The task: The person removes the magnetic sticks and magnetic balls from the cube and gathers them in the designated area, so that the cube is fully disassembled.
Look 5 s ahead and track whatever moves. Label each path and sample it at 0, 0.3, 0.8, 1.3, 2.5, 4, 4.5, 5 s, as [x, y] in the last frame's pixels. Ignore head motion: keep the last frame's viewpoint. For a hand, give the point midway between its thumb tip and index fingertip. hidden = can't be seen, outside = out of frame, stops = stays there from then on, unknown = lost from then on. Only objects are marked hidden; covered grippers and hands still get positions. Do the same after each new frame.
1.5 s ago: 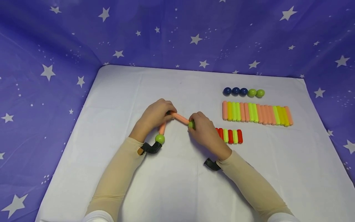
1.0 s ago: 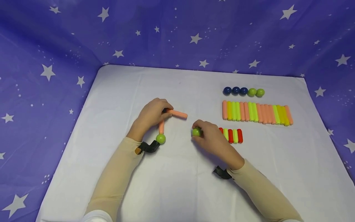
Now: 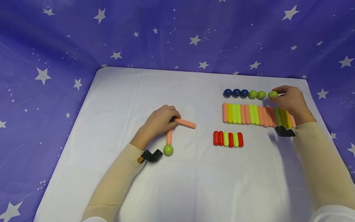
pink magnetic stick: [186, 123] [186, 123] [186, 123] [185, 123] [190, 139] [296, 116] stops
left hand: [178, 122] [178, 122] [178, 121] [176, 119] [172, 118] [172, 118] [171, 117] [170, 130]
right hand: [271, 94] [271, 95] [268, 94] [270, 91] [192, 140] [301, 117] [300, 114] [262, 109]

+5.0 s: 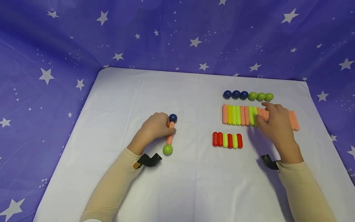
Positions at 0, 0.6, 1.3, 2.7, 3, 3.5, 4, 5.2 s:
dark blue magnetic ball: [173, 118] [188, 134] [212, 133] [278, 97] stops
pink magnetic stick: [171, 133] [178, 134] [177, 131] [174, 125] [174, 120] [175, 121] [177, 127] [177, 127]
green magnetic ball: [168, 150] hidden hidden [171, 111] [180, 112] [183, 116] [188, 126] [211, 140]
left hand: [169, 130] [178, 136] [177, 133] [172, 128] [168, 124] [169, 125] [171, 129] [173, 128]
right hand: [261, 110] [186, 136] [209, 133] [278, 96] [279, 95] [282, 94] [214, 121] [209, 139]

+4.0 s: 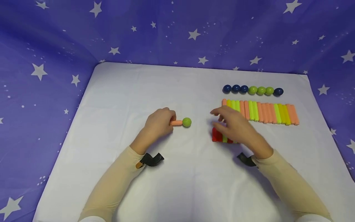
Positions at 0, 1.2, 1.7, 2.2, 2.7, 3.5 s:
pink magnetic stick: [176, 123] [176, 123] [177, 123] [177, 123] [177, 123] [200, 105]
green magnetic ball: [187, 122] [211, 136] [269, 100] [292, 92] [291, 92] [289, 92]
left hand: [170, 125] [172, 125] [172, 125] [172, 126] [173, 125] [194, 108]
right hand: [214, 117] [209, 135] [268, 98] [293, 88] unknown

